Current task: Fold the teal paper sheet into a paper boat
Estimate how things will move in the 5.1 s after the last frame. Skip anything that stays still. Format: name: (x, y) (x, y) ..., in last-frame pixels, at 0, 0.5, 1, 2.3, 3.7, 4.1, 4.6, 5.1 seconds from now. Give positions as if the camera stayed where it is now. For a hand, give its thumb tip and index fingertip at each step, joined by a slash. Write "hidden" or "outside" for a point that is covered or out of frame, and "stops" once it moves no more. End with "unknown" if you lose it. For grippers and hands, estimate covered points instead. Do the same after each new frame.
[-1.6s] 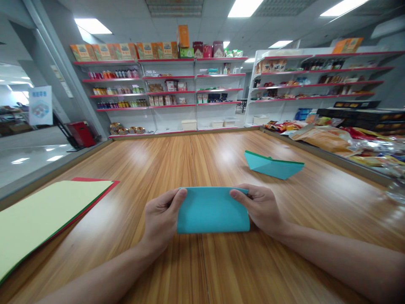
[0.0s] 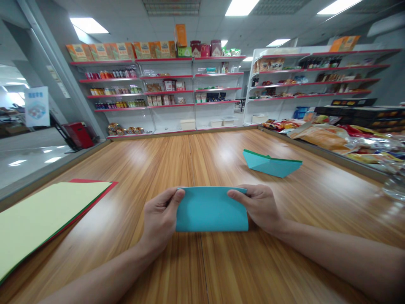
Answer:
folded teal paper sheet: (211, 209) (212, 209) (213, 209) (212, 209) (212, 210) (214, 209) (215, 210) (218, 214)
left hand: (183, 192)/(185, 198) (183, 192)/(186, 201) (185, 191)/(187, 199) (186, 194)/(188, 194) (184, 191)/(185, 202) (185, 193)/(182, 209) (188, 192)/(184, 209) (192, 199)/(192, 209)
right hand: (228, 191)/(231, 203) (228, 191)/(226, 197) (228, 191)/(225, 196) (228, 192)/(226, 196) (228, 192)/(226, 196) (229, 189)/(227, 193) (230, 189)/(227, 193) (230, 192)/(228, 198)

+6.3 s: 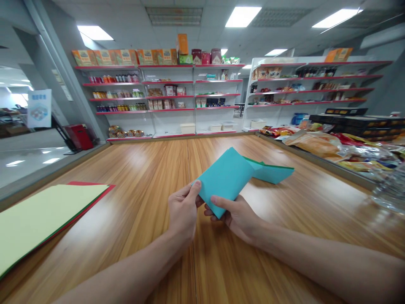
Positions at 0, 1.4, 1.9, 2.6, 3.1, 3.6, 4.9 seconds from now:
folded teal paper sheet: (225, 182) (222, 181) (221, 185) (214, 182) (212, 185) stops
left hand: (202, 182)/(207, 190) (199, 179)/(205, 183) (208, 188)/(207, 214) (200, 186)/(202, 211) (197, 187)/(193, 209) (198, 189)/(188, 212) (199, 189)/(195, 211)
right hand: (213, 198)/(208, 195) (213, 198)/(209, 200) (212, 203)/(208, 204) (212, 204)/(213, 216) (213, 207)/(217, 227) (209, 217)/(219, 234) (212, 206)/(220, 231)

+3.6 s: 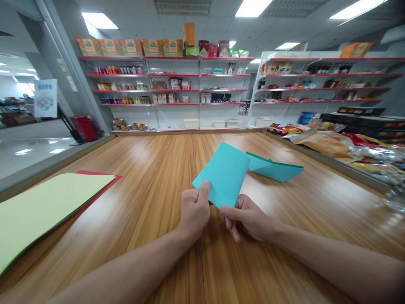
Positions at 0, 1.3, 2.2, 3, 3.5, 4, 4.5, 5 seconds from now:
folded teal paper sheet: (223, 177) (222, 177) (229, 183) (224, 193) (226, 197) (226, 199) (227, 199) (221, 197)
left hand: (209, 182)/(198, 204) (210, 182)/(205, 204) (215, 190)/(194, 210) (223, 187)/(204, 205) (220, 184)/(207, 201) (221, 183)/(208, 199) (221, 183)/(208, 199) (215, 179)/(207, 195)
right hand: (221, 210)/(230, 228) (223, 200)/(231, 225) (234, 189)/(229, 179) (230, 196)/(224, 181) (231, 199)/(226, 181) (231, 201)/(226, 181) (231, 202)/(226, 180) (229, 195)/(221, 194)

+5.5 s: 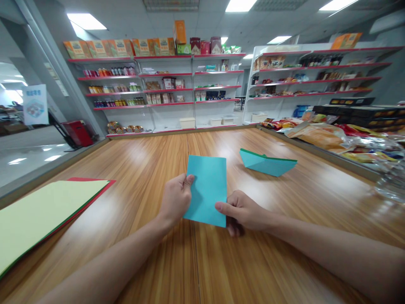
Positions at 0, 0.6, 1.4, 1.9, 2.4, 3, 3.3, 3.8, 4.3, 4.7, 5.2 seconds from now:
folded teal paper sheet: (207, 190) (207, 190) (210, 200) (213, 203) (213, 206) (213, 199) (211, 198) (208, 192) (210, 194) (217, 201) (206, 192)
left hand: (194, 176)/(189, 192) (193, 176)/(187, 192) (201, 184)/(190, 199) (203, 186)/(191, 200) (203, 187)/(192, 201) (202, 185)/(195, 199) (199, 182)/(195, 196) (192, 179)/(191, 193) (193, 178)/(193, 192) (202, 181)/(199, 197) (198, 178)/(197, 193)
right hand: (215, 203)/(228, 229) (214, 220)/(230, 242) (221, 189)/(234, 208) (226, 178)/(236, 195) (230, 173)/(235, 190) (223, 186)/(236, 207) (219, 188)/(231, 209) (215, 199)/(226, 226) (213, 217)/(222, 244) (210, 245)/(219, 267) (227, 193)/(227, 175)

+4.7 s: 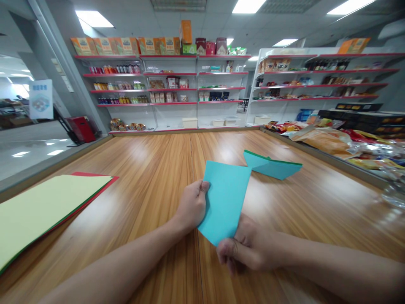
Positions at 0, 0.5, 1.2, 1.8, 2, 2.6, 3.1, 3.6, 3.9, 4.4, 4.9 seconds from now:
folded teal paper sheet: (223, 201) (210, 192) (223, 195) (219, 188) (218, 184) (213, 189) (215, 201) (214, 209) stops
left hand: (207, 181)/(204, 196) (203, 177)/(201, 192) (220, 192)/(219, 192) (215, 189)/(215, 189) (218, 191)/(214, 201) (210, 183)/(204, 193) (211, 194)/(207, 172) (225, 211)/(223, 191) (225, 211)/(221, 192) stops
right hand: (216, 245)/(225, 269) (234, 194)/(234, 176) (227, 187)/(222, 192) (225, 193)/(217, 188) (224, 195)/(218, 191) (218, 205)/(227, 215) (218, 222)/(225, 231) (224, 230)/(251, 241) (222, 210)/(244, 219) (217, 184)/(234, 194) (225, 206)/(248, 215)

